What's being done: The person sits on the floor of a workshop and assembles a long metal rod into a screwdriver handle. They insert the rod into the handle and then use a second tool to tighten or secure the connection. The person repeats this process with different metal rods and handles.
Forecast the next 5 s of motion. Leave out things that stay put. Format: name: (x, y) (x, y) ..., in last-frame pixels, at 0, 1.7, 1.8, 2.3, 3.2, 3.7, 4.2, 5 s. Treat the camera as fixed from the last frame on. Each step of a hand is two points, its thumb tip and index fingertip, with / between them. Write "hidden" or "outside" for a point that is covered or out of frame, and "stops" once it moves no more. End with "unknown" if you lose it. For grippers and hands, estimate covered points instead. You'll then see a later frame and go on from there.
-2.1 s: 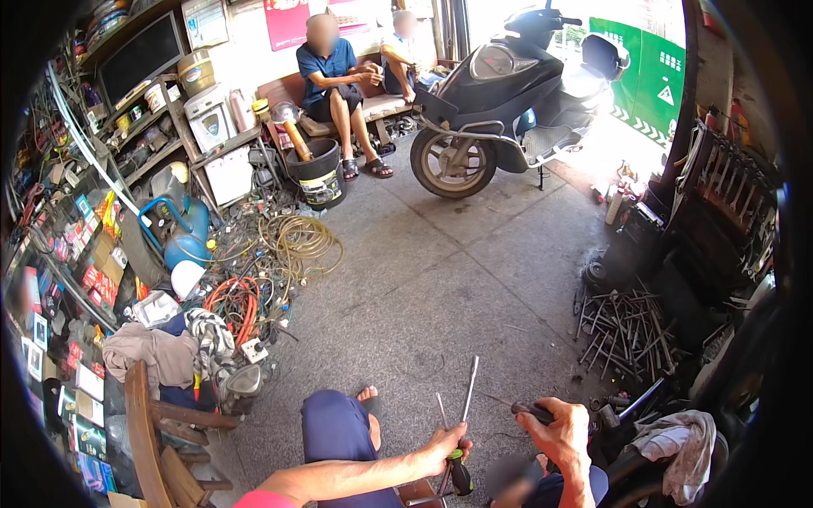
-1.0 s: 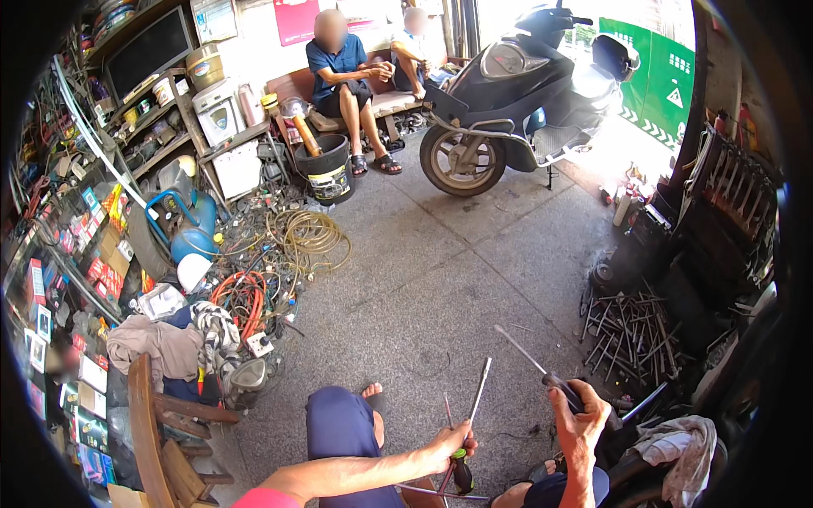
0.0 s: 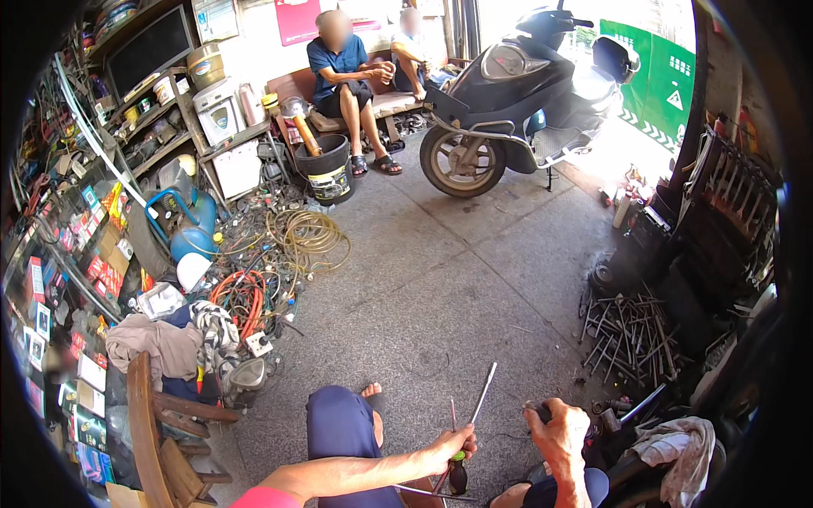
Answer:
green and black handled screwdriver: (456, 457) (453, 438) (453, 439) (452, 439) (459, 427) (481, 412) (544, 418) (543, 378)
dark purple handled screwdriver: (532, 408) (535, 386) (537, 386) (520, 385) (458, 409) (448, 395) (431, 392) (452, 410)
metal T-handle socket wrench: (465, 436) (460, 423) (459, 424) (456, 426) (466, 403) (465, 402) (439, 392) (469, 396)
left hand: (471, 426)/(474, 440) (464, 404)/(469, 418) (464, 404)/(469, 418) (463, 404)/(468, 420) (472, 402)/(476, 400) (461, 390)/(467, 383) (440, 378)/(448, 381) (466, 391)/(479, 397)
right hand: (530, 413)/(546, 414) (533, 401)/(544, 388) (533, 401)/(546, 386) (523, 405)/(532, 390) (493, 415)/(483, 417) (497, 432)/(496, 422) (566, 425)/(563, 418) (554, 401)/(564, 383)

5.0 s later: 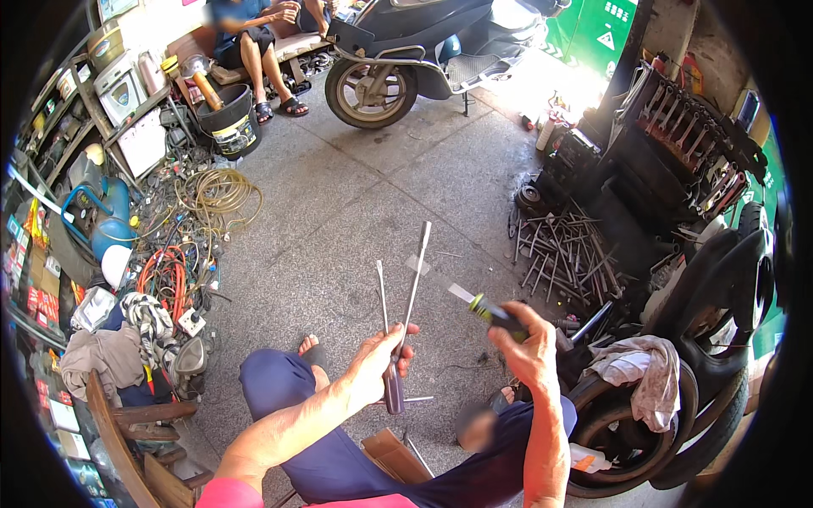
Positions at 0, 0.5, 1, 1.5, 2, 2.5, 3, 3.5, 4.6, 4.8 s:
green and black handled screwdriver: (480, 305) (479, 268) (482, 268) (471, 294) (478, 296) (493, 267) (495, 267) (468, 284) (453, 299) (477, 291)
dark purple handled screwdriver: (389, 353) (388, 342) (389, 346) (387, 349) (388, 349) (390, 351) (392, 354) (392, 359) (404, 376) (404, 372)
metal T-handle socket wrench: (403, 334) (408, 320) (405, 324) (405, 326) (406, 327) (405, 332) (401, 334) (404, 336) (415, 359) (413, 353)
left hand: (398, 329)/(414, 334) (404, 319)/(417, 326) (402, 323)/(413, 329) (402, 325)/(413, 330) (401, 324)/(412, 332) (399, 326)/(414, 335) (399, 330)/(410, 340) (405, 332)/(414, 345) (413, 350)/(423, 366) (415, 345)/(421, 362)
right hand: (497, 329)/(505, 309) (501, 282)/(507, 274) (497, 293)/(504, 278) (485, 317)/(496, 303) (492, 309)/(504, 303) (507, 286)/(512, 283) (505, 289)/(515, 285) (483, 306)/(494, 293) (476, 323)/(488, 307) (491, 315)/(505, 300)

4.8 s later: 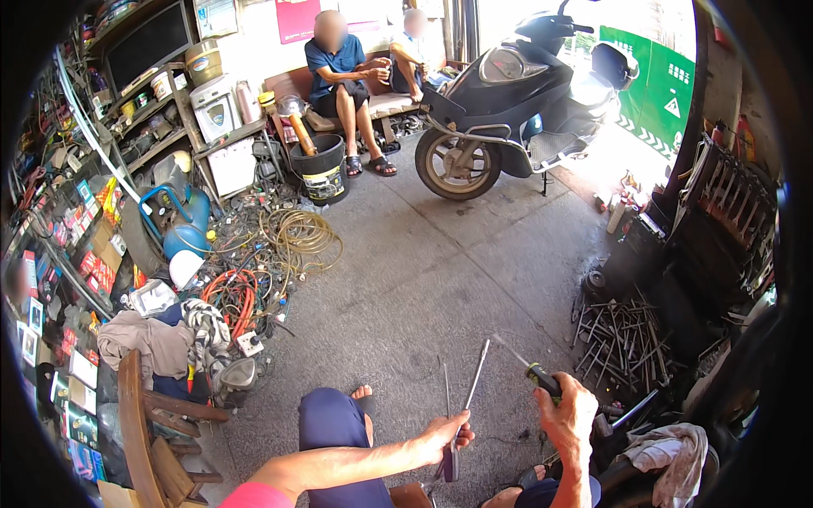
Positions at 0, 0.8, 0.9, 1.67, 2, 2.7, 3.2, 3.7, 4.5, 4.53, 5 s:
green and black handled screwdriver: (533, 371) (528, 376) (524, 373) (523, 370) (515, 368) (533, 363) (512, 381) (501, 400) (512, 381) (514, 382) (520, 361)
metal T-handle socket wrench: (462, 419) (469, 420) (466, 421) (460, 419) (468, 417) (465, 419) (459, 421) (461, 421) (459, 416) (460, 417) (448, 411)
left hand: (466, 413)/(468, 429) (471, 414)/(468, 428) (470, 415)/(467, 430) (467, 415)/(468, 428) (469, 415)/(471, 426) (466, 414)/(467, 425) (471, 419)/(468, 429) (474, 422)/(472, 431) (470, 419)/(469, 425) (473, 419)/(472, 425) (459, 415)/(454, 416)
right hand: (542, 394)/(557, 381) (537, 398)/(551, 382) (536, 396)/(549, 383) (534, 393)/(549, 379) (524, 394)/(539, 379) (541, 390)/(557, 376) (520, 406)/(537, 394) (508, 428)/(523, 418) (522, 407)/(534, 400) (527, 406)/(539, 398) (523, 393)/(535, 378)

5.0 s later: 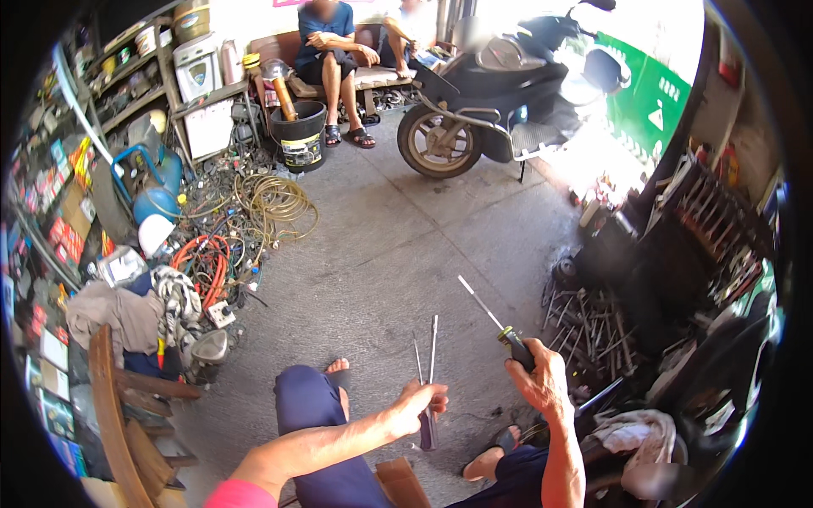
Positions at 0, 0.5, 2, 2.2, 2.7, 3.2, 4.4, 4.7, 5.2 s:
green and black handled screwdriver: (507, 335) (488, 401) (478, 372) (474, 368) (477, 353) (508, 339) (621, 373) (608, 385) (591, 381)
dark purple handled screwdriver: (423, 404) (425, 408) (420, 408) (424, 409) (419, 397) (420, 390) (402, 305) (393, 313) (385, 321)
metal T-handle socket wrench: (431, 385) (433, 394) (427, 397) (430, 394) (429, 378) (432, 366) (425, 305) (418, 323) (411, 332)
left hand: (442, 388)/(436, 390) (443, 392)/(439, 396) (441, 395)/(438, 402) (440, 392)/(439, 398) (429, 375)/(434, 384) (435, 357)/(431, 382) (439, 321)/(400, 314) (431, 339)/(388, 317) (420, 348)/(383, 324)
right hand: (510, 366)/(521, 352) (499, 414)/(504, 413) (484, 395)/(499, 388) (480, 394)/(494, 381) (484, 383)/(496, 363) (516, 362)/(533, 345) (649, 386)/(667, 371) (631, 398)/(651, 378) (612, 392)/(631, 376)

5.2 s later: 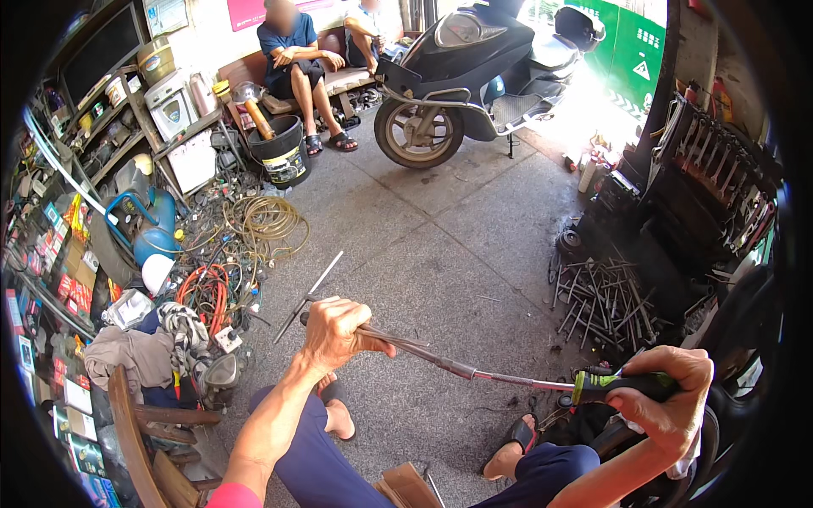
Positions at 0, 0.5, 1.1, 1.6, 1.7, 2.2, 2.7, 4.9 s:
green and black handled screwdriver: (582, 387) (587, 357) (584, 350) (590, 348) (588, 340) (539, 268) (432, 359) (468, 374)
dark purple handled screwdriver: (356, 329) (353, 332) (360, 352) (372, 360) (368, 359) (389, 374) (412, 388) (408, 381)
metal T-handle socket wrench: (385, 338) (386, 338) (394, 352) (404, 358) (399, 354) (389, 360) (411, 364) (411, 369)
left hand: (397, 354)/(354, 332) (399, 354)/(357, 338) (407, 366)/(371, 356) (414, 371)/(380, 365) (411, 368)/(379, 364) (381, 332)/(395, 359) (419, 354)/(421, 367) (427, 370)/(423, 378)
right hand: (605, 404)/(636, 376) (668, 323)/(657, 306) (637, 338)/(661, 255) (656, 320)/(667, 283) (660, 314)/(671, 285) (552, 316)/(585, 331) (447, 369)/(459, 359) (473, 398)/(489, 390)

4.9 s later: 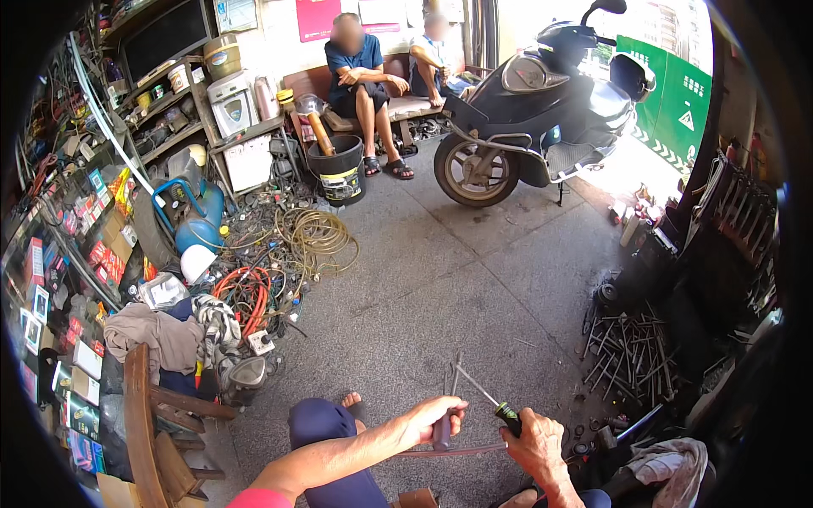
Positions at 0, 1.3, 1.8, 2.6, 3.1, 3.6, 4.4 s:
green and black handled screwdriver: (503, 411) (486, 419) (525, 383) (447, 397) (449, 412) (453, 402) (448, 420)
dark purple handled screwdriver: (445, 411) (450, 424) (457, 427) (449, 398) (456, 406) (460, 399) (560, 370)
metal T-handle socket wrench: (450, 401) (464, 404) (465, 412) (450, 376) (462, 394) (457, 388) (457, 401)
left hand: (465, 404)/(459, 411) (459, 406)/(470, 414) (462, 398)/(473, 421) (452, 376)/(464, 383) (458, 388)/(473, 396) (454, 384)/(468, 392) (463, 401)/(463, 411)
right hand: (503, 434)/(520, 428) (491, 435)/(512, 428) (520, 404)/(521, 409) (449, 457)/(474, 409) (468, 451)/(482, 412) (486, 431)/(495, 414) (559, 389)/(568, 389)

